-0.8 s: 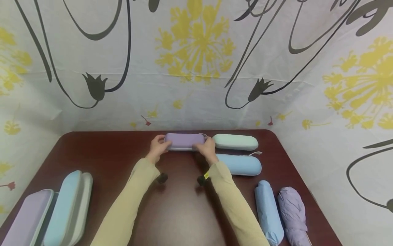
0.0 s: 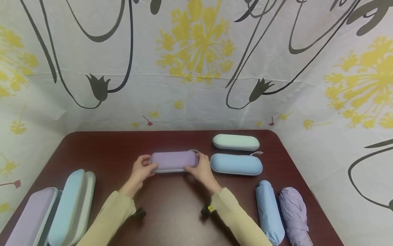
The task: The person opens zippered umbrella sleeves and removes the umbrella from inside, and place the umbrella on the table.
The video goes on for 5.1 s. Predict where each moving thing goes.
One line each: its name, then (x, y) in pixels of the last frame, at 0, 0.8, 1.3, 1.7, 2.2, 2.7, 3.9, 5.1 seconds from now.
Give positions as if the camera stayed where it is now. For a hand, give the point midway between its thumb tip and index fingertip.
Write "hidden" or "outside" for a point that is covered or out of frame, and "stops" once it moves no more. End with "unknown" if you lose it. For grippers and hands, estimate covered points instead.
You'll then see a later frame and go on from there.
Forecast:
purple zippered umbrella case: (174, 161) (179, 191) (181, 200) (180, 201) (180, 201) (180, 202) (178, 199) (177, 194)
left hand: (157, 161) (160, 191) (162, 202) (163, 199) (163, 200) (164, 199) (161, 201) (166, 205)
right hand: (195, 162) (203, 191) (206, 201) (210, 193) (204, 189) (204, 190) (212, 194) (197, 200)

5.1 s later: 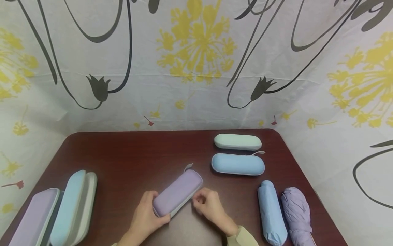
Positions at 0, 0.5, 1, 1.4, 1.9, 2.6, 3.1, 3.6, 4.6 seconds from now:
left hand: (167, 205) (171, 209) (175, 214) (178, 212) (172, 175) (175, 178) (172, 183) (171, 186) (165, 190)
right hand: (198, 201) (193, 205) (195, 209) (197, 214) (203, 207) (210, 199) (212, 203) (211, 204) (199, 202)

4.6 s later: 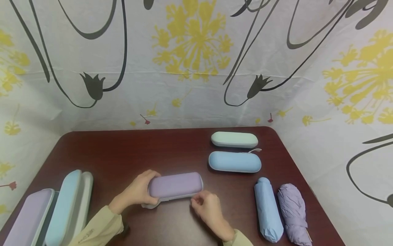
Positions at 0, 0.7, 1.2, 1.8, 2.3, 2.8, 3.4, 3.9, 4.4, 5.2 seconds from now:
purple zippered umbrella case: (176, 187) (175, 186) (175, 186) (177, 188) (176, 189) (177, 189) (169, 188) (168, 188) (168, 188) (143, 189)
neatly folded purple umbrella: hidden hidden hidden hidden hidden hidden (177, 192) (178, 191) (178, 188) (218, 195)
left hand: (163, 189) (163, 189) (161, 186) (168, 168) (176, 172) (180, 186) (165, 188) (165, 190) (163, 189) (134, 190)
right hand: (196, 201) (176, 204) (192, 184) (192, 203) (193, 199) (196, 191) (185, 184) (179, 183) (178, 177) (220, 183)

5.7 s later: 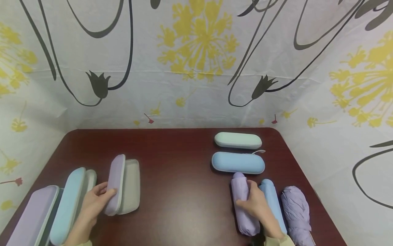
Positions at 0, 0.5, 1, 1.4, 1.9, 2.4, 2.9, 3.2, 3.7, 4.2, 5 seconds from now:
purple zippered umbrella case: (122, 185) (112, 184) (105, 184) stops
blue zippered umbrella case: (238, 163) (238, 163) (238, 163) (238, 163) (238, 163) (238, 163) (238, 163) (238, 163) (238, 162) (234, 163) (205, 166)
neatly folded purple umbrella: (244, 204) (256, 207) (268, 210) (272, 211) stops
folded blue umbrella: (273, 209) (280, 210) (291, 210) (296, 212) (293, 214) stops
crumpled folded purple umbrella: (297, 215) (297, 215) (309, 215) (313, 215) stops
blue case with grey lining: (72, 205) (64, 206) (57, 207) stops
purple case with grey trim: (36, 218) (29, 218) (22, 220) stops
left hand: (115, 187) (107, 187) (102, 188) (101, 188) (101, 186) (132, 166) (191, 154) (209, 155) (221, 160) (218, 161) (188, 166)
right hand: (247, 191) (259, 194) (269, 197) (271, 198) (272, 198) (268, 178) (265, 165) (264, 163) (262, 163) (257, 163) (228, 165)

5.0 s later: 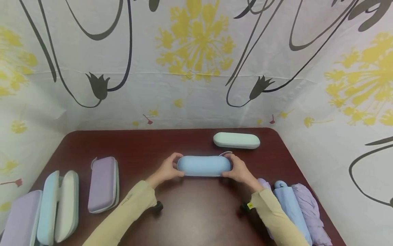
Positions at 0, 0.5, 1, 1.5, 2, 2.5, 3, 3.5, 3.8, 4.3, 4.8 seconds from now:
blue zippered umbrella case: (204, 166) (189, 173) (185, 178) (186, 178) (186, 178) (186, 176) (185, 175) stops
left hand: (187, 166) (171, 173) (170, 177) (171, 178) (171, 178) (172, 176) (171, 177) (171, 179) (171, 180) (171, 186) (177, 190)
right hand: (227, 165) (213, 172) (210, 168) (208, 167) (208, 166) (218, 170) (218, 178) (208, 179) (203, 180) (203, 178) (195, 187)

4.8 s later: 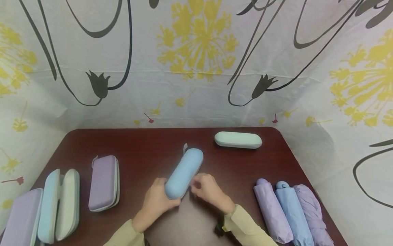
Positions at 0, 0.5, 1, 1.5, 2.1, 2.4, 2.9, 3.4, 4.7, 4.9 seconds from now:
blue zippered umbrella case: (184, 174) (184, 174) (185, 176) (185, 177) (187, 177) (189, 175) (191, 171) (192, 169) (191, 172) (192, 174)
left hand: (177, 190) (182, 187) (187, 154) (186, 158) (181, 162) (179, 164) (178, 167) stops
right hand: (196, 187) (200, 191) (202, 191) (203, 190) (212, 190) (217, 193) (217, 190) (206, 182) (210, 169) (210, 175)

